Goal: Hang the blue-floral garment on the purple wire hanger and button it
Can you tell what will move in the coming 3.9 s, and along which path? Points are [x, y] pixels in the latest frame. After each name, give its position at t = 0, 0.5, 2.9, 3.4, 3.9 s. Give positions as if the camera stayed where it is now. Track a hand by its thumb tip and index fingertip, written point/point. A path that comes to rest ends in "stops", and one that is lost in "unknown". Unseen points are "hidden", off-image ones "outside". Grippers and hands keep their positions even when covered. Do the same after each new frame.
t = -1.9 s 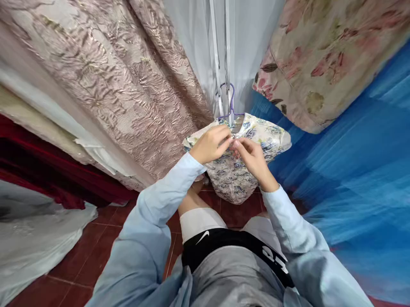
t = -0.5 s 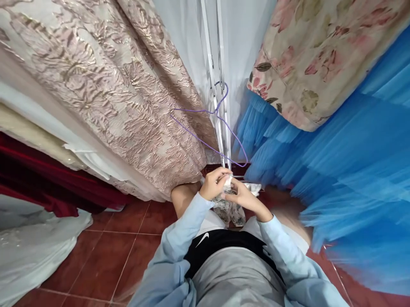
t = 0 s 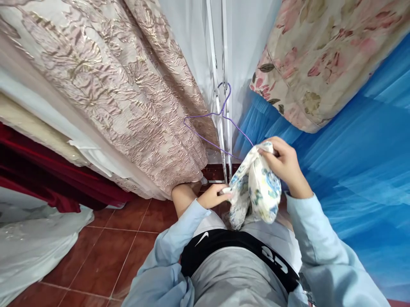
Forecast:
blue-floral white garment: [255, 188] [230, 175] hidden [218, 172] [230, 167]
purple wire hanger: [219, 128] [219, 128] hidden hidden [227, 123]
left hand: [234, 198]/[230, 198] [190, 169]/[190, 168] unknown
right hand: [260, 151]/[261, 154] [247, 129]/[250, 137] [240, 164]/[238, 159] [251, 172]/[264, 159] [257, 180]/[253, 177]

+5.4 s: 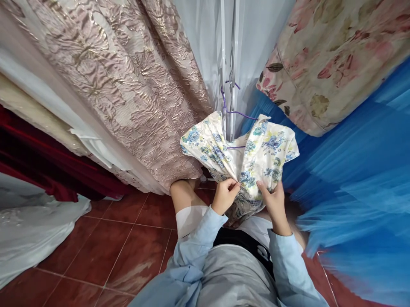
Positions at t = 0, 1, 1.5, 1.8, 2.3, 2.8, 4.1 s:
blue-floral white garment: [242, 162] [241, 156] [232, 163] [228, 162] [221, 150] [228, 180] [225, 160]
purple wire hanger: [233, 126] [215, 123] stops
left hand: [240, 184]/[237, 191] [233, 109]/[229, 117] [228, 128]/[228, 135] [229, 128]/[226, 117] [159, 111]/[154, 117] [221, 163]/[216, 159] [172, 151]/[175, 153]
right hand: [258, 182]/[266, 174] [236, 194]/[241, 200] [231, 130]/[229, 139] [226, 133]/[229, 144] [219, 167]/[223, 174] [227, 188]/[229, 183] unknown

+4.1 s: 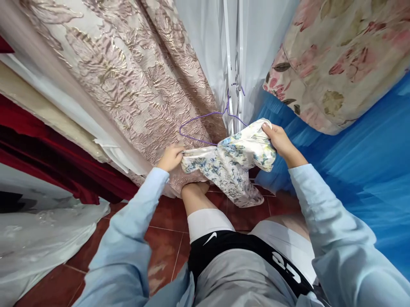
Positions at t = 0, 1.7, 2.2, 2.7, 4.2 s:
blue-floral white garment: [234, 162] [223, 169] [231, 168] [238, 167] [246, 158]
purple wire hanger: [221, 126] [253, 141] [244, 135] [236, 130] [242, 129]
left hand: [183, 155]/[186, 157] [272, 139]/[284, 146] unknown

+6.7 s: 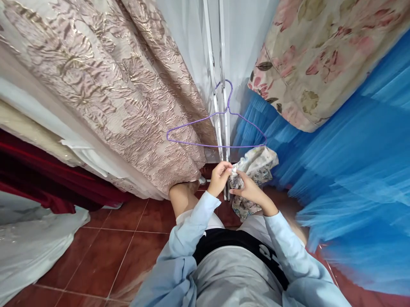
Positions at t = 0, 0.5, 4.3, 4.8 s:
blue-floral white garment: [251, 175] [257, 190] [207, 161] [211, 167]
left hand: [231, 170]/[232, 170] [241, 206]/[239, 206] unknown
right hand: [231, 189]/[231, 177] [260, 161]/[260, 163] [229, 187]/[223, 187] [253, 183]/[261, 177]

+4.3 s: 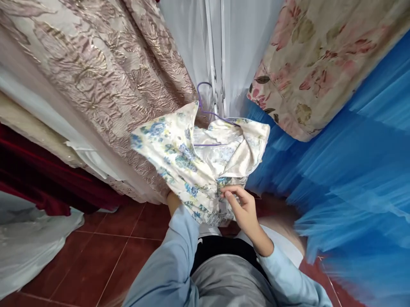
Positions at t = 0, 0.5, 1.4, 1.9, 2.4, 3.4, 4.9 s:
blue-floral white garment: [206, 166] [210, 173] [227, 169] [224, 168] [231, 165] [225, 172] [220, 167]
purple wire hanger: hidden hidden [225, 142] [213, 132] stops
right hand: [227, 193]/[221, 193] [250, 189]/[258, 184] [247, 185]/[253, 182] [224, 194]/[228, 202] [231, 198]/[233, 206] [222, 138]/[225, 142] [219, 152]/[224, 161]

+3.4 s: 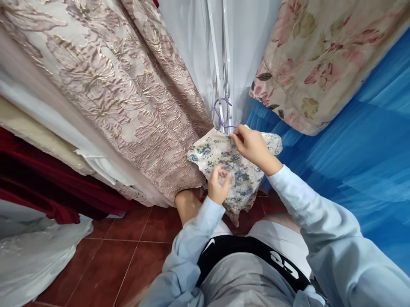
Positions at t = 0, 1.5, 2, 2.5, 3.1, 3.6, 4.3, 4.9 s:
blue-floral white garment: [235, 169] [230, 165] [216, 159] [235, 174] [247, 186] [246, 169] [229, 162] [233, 164]
left hand: [230, 173]/[226, 165] [225, 142]/[224, 146] [170, 129]/[174, 138] unknown
right hand: [230, 135]/[232, 139] [227, 150]/[232, 159] [224, 176]/[227, 183] [217, 185]/[218, 169] [263, 157]/[257, 155] [257, 127]/[259, 130] [250, 138]/[252, 142] [240, 123]/[240, 130]

